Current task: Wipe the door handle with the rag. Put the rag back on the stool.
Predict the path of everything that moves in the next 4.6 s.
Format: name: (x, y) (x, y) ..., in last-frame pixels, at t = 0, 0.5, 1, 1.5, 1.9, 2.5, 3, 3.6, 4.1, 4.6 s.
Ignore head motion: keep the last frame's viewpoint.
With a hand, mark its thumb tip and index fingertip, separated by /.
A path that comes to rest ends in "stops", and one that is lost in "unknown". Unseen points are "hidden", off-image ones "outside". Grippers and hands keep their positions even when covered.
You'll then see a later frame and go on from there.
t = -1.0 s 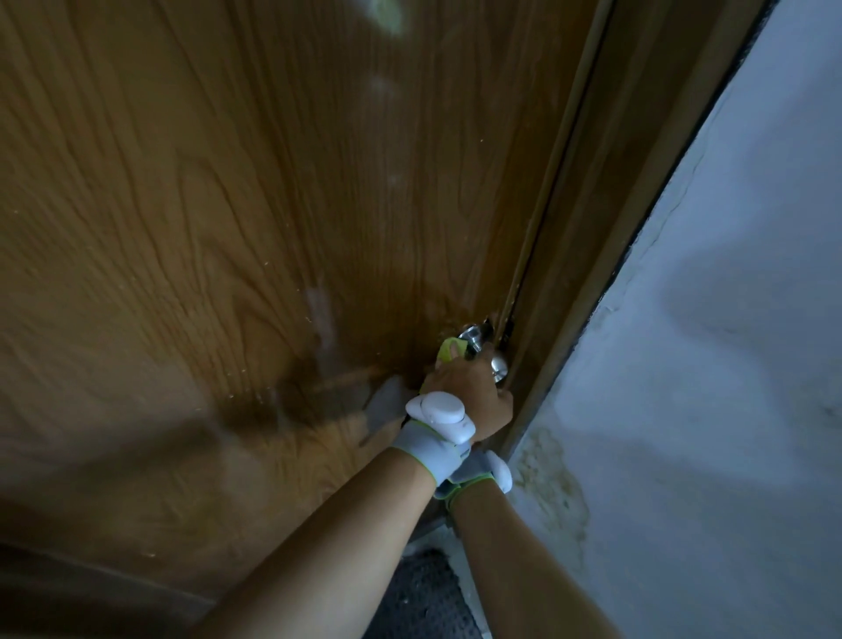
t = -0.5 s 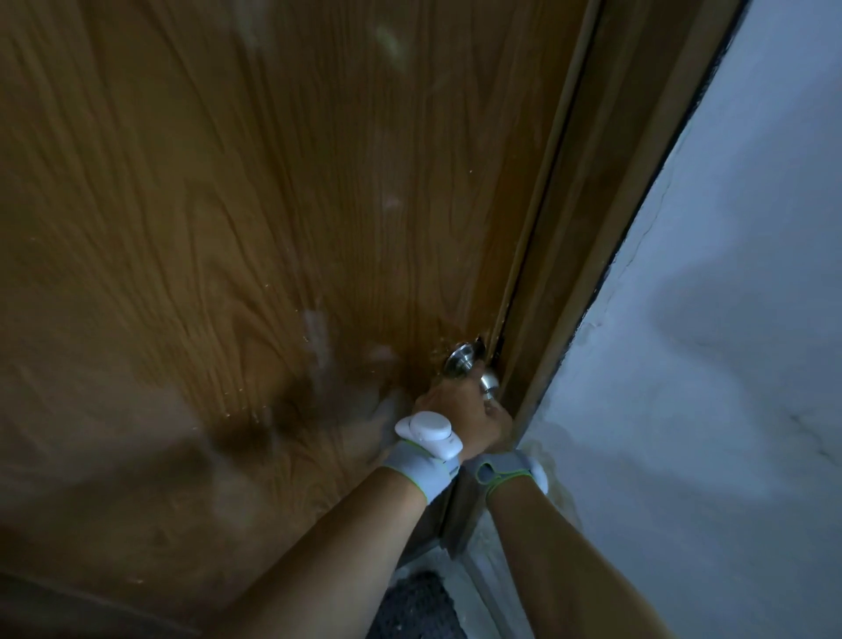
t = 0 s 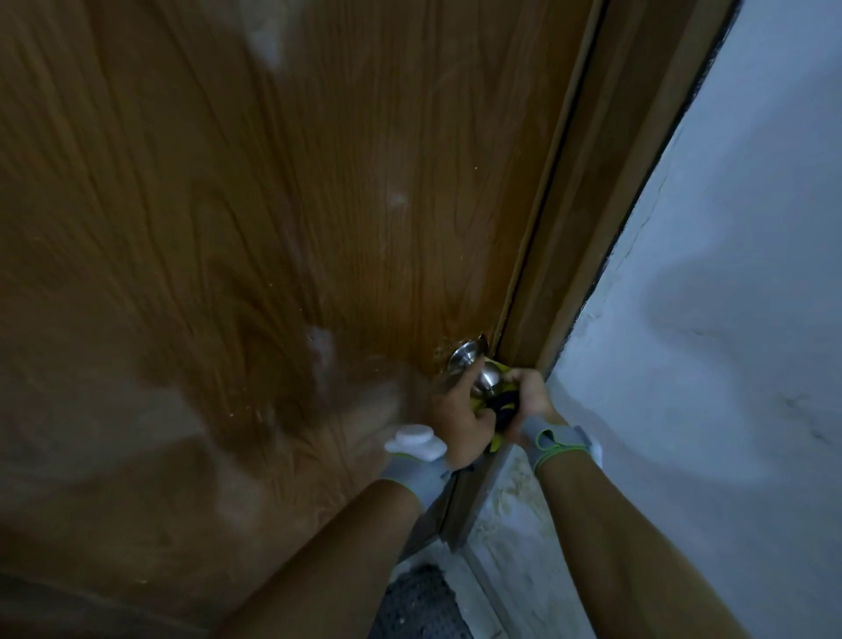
yellow and dark gray rag: (501, 403) (487, 363) (482, 361) (503, 408) (502, 382) (464, 391) (418, 422) (339, 524) outside outside
left hand: (489, 412)/(485, 357) (495, 417)/(479, 362) (484, 413)/(478, 375) (472, 410)/(471, 372) (465, 403)/(473, 374) (475, 357)/(462, 339) (422, 392)/(409, 378) (324, 505)/(320, 485) outside outside
right hand: (503, 382)/(493, 382) (484, 364)/(473, 360) (483, 356)/(483, 358) (488, 360)/(476, 359) (503, 350)/(488, 363) (467, 344)/(463, 355) (438, 408)/(441, 397) (363, 477)/(362, 467) outside outside

